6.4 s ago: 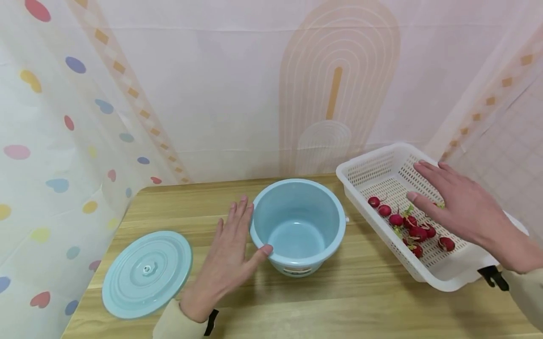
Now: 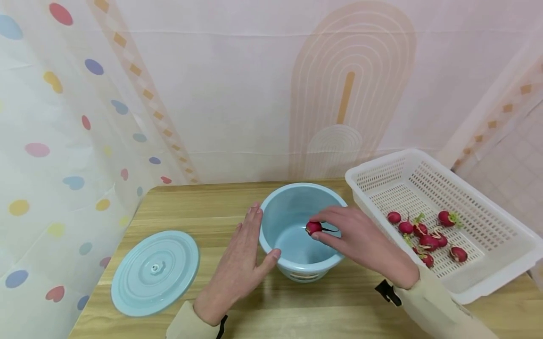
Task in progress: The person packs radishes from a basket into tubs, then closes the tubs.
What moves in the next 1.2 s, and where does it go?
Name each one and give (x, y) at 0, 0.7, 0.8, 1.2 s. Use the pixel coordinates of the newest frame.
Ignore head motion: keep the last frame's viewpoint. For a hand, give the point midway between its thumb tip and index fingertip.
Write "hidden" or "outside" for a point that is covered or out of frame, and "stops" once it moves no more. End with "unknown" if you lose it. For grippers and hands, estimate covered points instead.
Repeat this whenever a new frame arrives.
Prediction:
small red radish with thin root: (314, 228) (316, 260) stops
right hand: (298, 231) (312, 234) (321, 236) (357, 230)

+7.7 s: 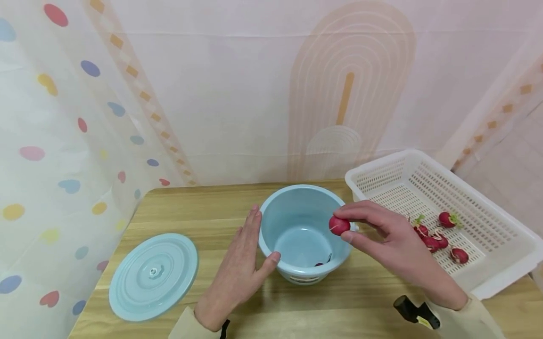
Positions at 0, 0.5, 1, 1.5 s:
round red radish with thin root: (339, 225) (319, 224) (318, 227) (315, 228)
right hand: (327, 228) (305, 227) (300, 230) (298, 234)

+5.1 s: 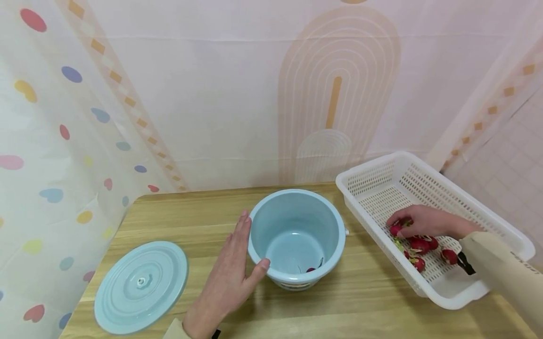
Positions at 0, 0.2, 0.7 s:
pinkish-red radish with green stem: (396, 229) (396, 228) (398, 217)
right hand: (377, 231) (378, 233) (379, 220)

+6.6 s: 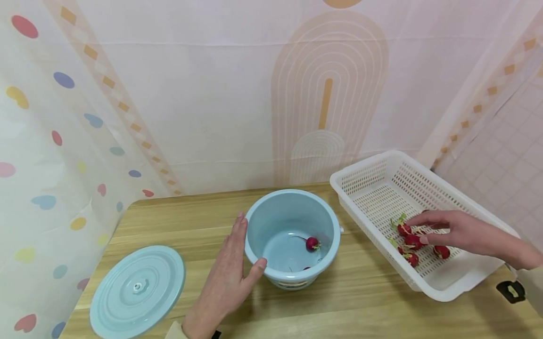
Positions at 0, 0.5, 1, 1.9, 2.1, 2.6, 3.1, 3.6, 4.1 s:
large red radish with pale stalks: (412, 241) (412, 241) (412, 241) (412, 241) (413, 241) (411, 237) (410, 225) (407, 213) (400, 210)
right hand: (398, 231) (395, 236) (394, 243) (392, 243) (393, 245) (391, 240) (394, 226) (391, 213) (387, 211)

